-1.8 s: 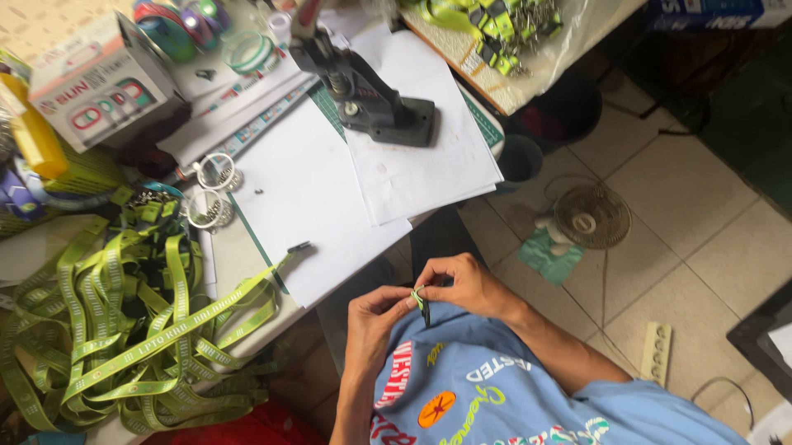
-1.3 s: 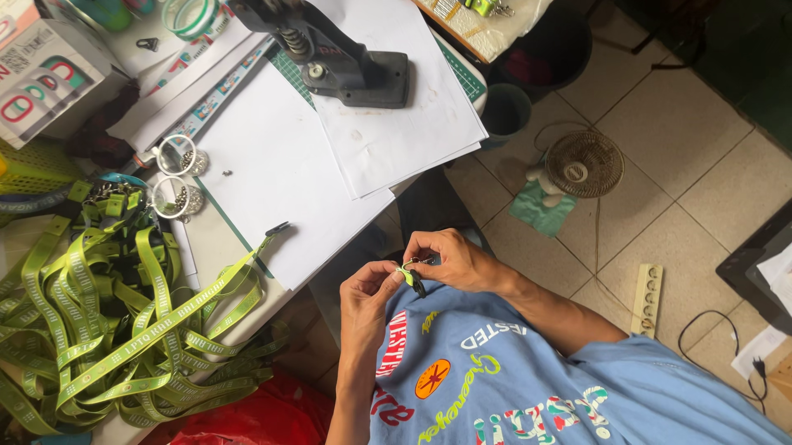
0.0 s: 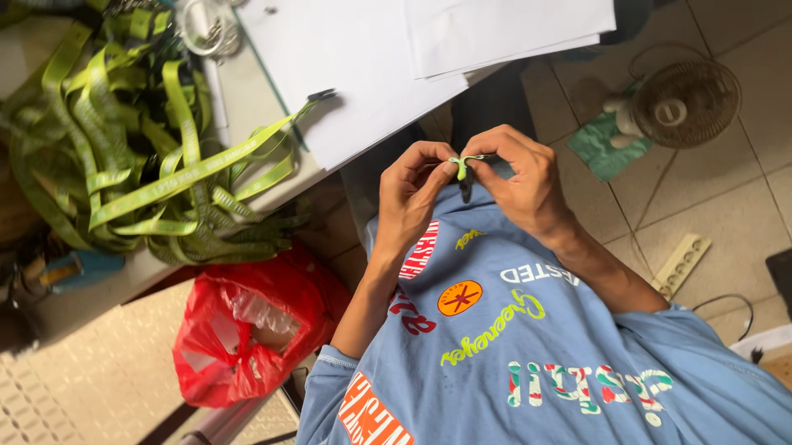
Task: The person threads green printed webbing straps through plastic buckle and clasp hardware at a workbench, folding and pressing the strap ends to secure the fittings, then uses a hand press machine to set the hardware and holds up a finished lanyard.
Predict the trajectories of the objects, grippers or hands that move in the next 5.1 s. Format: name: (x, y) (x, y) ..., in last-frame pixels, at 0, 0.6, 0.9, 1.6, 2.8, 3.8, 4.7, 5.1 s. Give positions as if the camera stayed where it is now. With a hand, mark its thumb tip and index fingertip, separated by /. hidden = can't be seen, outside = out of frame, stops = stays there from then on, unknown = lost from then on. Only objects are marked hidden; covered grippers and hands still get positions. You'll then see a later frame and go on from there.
short green webbing strap with metal clasp: (462, 167) (457, 156) (446, 160) (456, 152) (440, 160) (437, 170) (445, 170) (439, 169)
black plastic buckle socket: (465, 189) (441, 164) (445, 170) (451, 132) (447, 143) (450, 157) (446, 161) (440, 163)
left hand: (451, 165)/(452, 160) (428, 151)/(432, 145) (422, 146)/(421, 140) (444, 155)/(445, 148) (440, 158)/(436, 152) (451, 165)/(443, 160) (445, 168)/(438, 154) (447, 166)/(436, 153)
right hand: (472, 160)/(474, 152) (469, 163)/(471, 154) (467, 170)/(473, 161) (458, 173)/(472, 153) (468, 153)/(466, 144) (470, 156)/(480, 137) (463, 168)/(463, 151) (458, 165)/(456, 152)

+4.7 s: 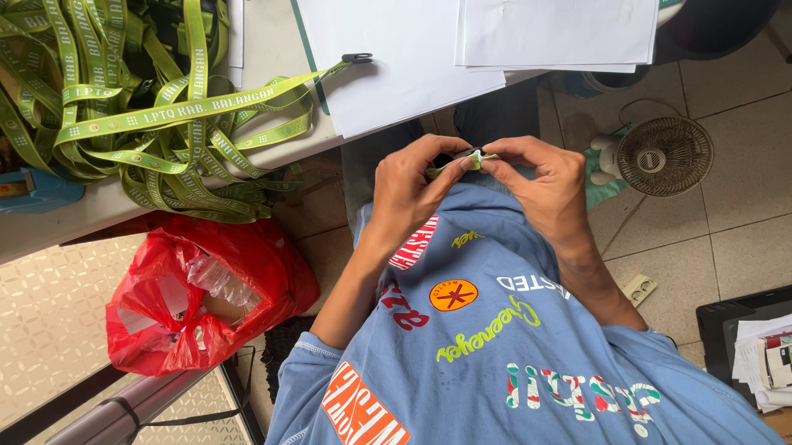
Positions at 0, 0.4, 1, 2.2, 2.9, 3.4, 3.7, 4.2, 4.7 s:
black plastic buckle socket: (470, 153) (465, 153) (474, 158) (483, 151) stops
left hand: (470, 159)/(465, 144) (472, 157)/(464, 142) (472, 165)/(473, 155) (472, 168)/(472, 138) (455, 148)/(453, 141) (465, 150)/(453, 157) (461, 148)/(453, 152) (474, 160)/(466, 157) (464, 158)/(453, 160)
right hand: (484, 164)/(488, 146) (481, 159)/(483, 146) (491, 163)/(485, 161) (494, 150)/(490, 142) (495, 149)/(499, 144) (495, 152)/(503, 145) (497, 152)/(503, 148) (492, 150)/(494, 142) (489, 155)/(493, 148)

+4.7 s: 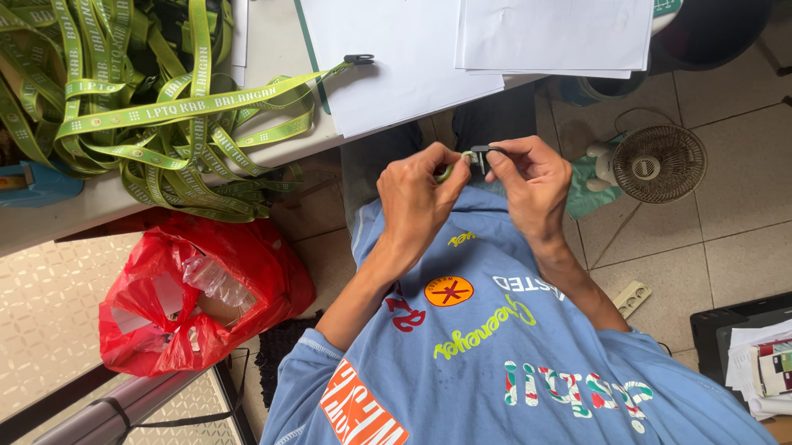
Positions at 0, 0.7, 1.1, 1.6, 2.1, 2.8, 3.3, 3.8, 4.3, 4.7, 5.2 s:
short green webbing strap with metal clasp: (455, 163) (437, 139) (383, 144) (308, 105) outside hidden hidden hidden hidden outside outside
black plastic buckle socket: (484, 151) (498, 144) (481, 117) (370, 42) (359, 14) (359, 14) hidden hidden hidden hidden hidden
left hand: (464, 159)/(453, 161) (435, 132)/(440, 136) (379, 141)/(390, 139) (302, 100)/(309, 98) outside unknown
right hand: (488, 157)/(492, 150) (512, 134)/(506, 124) (492, 104)/(474, 95) (377, 16)/outside outside outside unknown

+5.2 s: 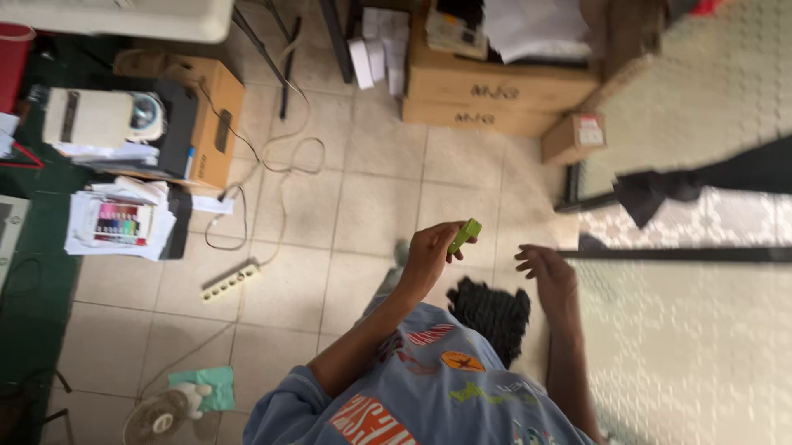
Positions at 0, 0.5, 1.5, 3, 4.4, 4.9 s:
short green webbing strap with metal clasp: (464, 235) (431, 59) outside outside outside outside
left hand: (455, 227)/(469, 223) (419, 53)/(433, 52) outside outside outside outside
right hand: (532, 254)/(524, 247) outside outside outside outside outside

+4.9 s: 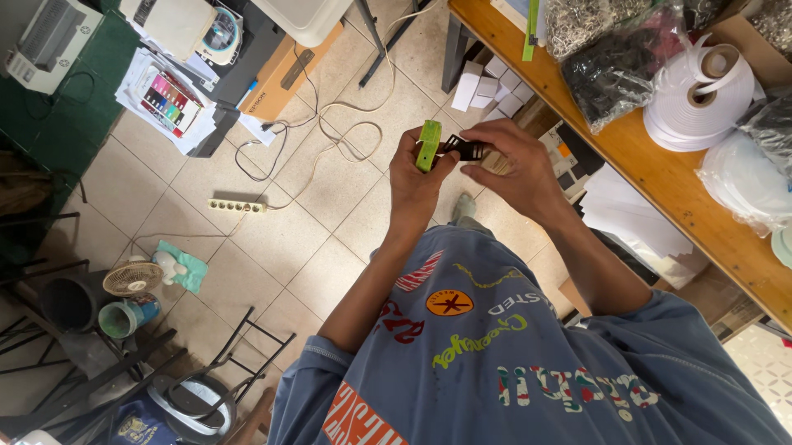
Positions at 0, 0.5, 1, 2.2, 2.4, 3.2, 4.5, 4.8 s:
short green webbing strap with metal clasp: (428, 145) (439, 157) (464, 149) (565, 129) (573, 127) (490, 236) outside outside
black plastic slotted buckle: (464, 148) (476, 154) (500, 151) (582, 140) (576, 151) (547, 207) outside outside
left hand: (454, 153)/(439, 132) (473, 163)/(454, 156) (498, 154)/(478, 151) (593, 144)/(579, 134) (610, 145)/(586, 134) (488, 241)/(480, 233) outside outside
right hand: (470, 167)/(465, 135) (480, 162)/(483, 146) (512, 154)/(506, 139) (593, 141)/(587, 142) (712, 60)/(707, 61) (556, 204)/(536, 196) outside outside

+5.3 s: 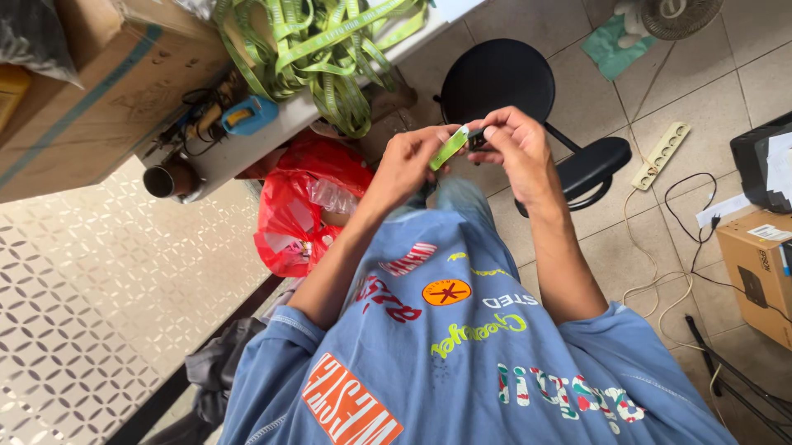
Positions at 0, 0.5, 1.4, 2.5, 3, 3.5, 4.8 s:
short green webbing strap with metal clasp: (448, 148) (418, 106) (392, 49) outside (462, 4) (482, 35) (500, 47)
black plastic slotted buckle: (478, 138) (449, 88) (419, 50) outside outside (501, 18) (503, 26)
left hand: (442, 134)/(462, 130) (388, 76)/(433, 87) (400, 42)/(399, 35) outside outside (488, 24)/(481, 24) (505, 43)/(499, 34)
right hand: (489, 128)/(483, 123) (464, 76)/(457, 73) (432, 38)/(425, 38) outside outside (507, 2)/(495, 6) (510, 19)/(504, 15)

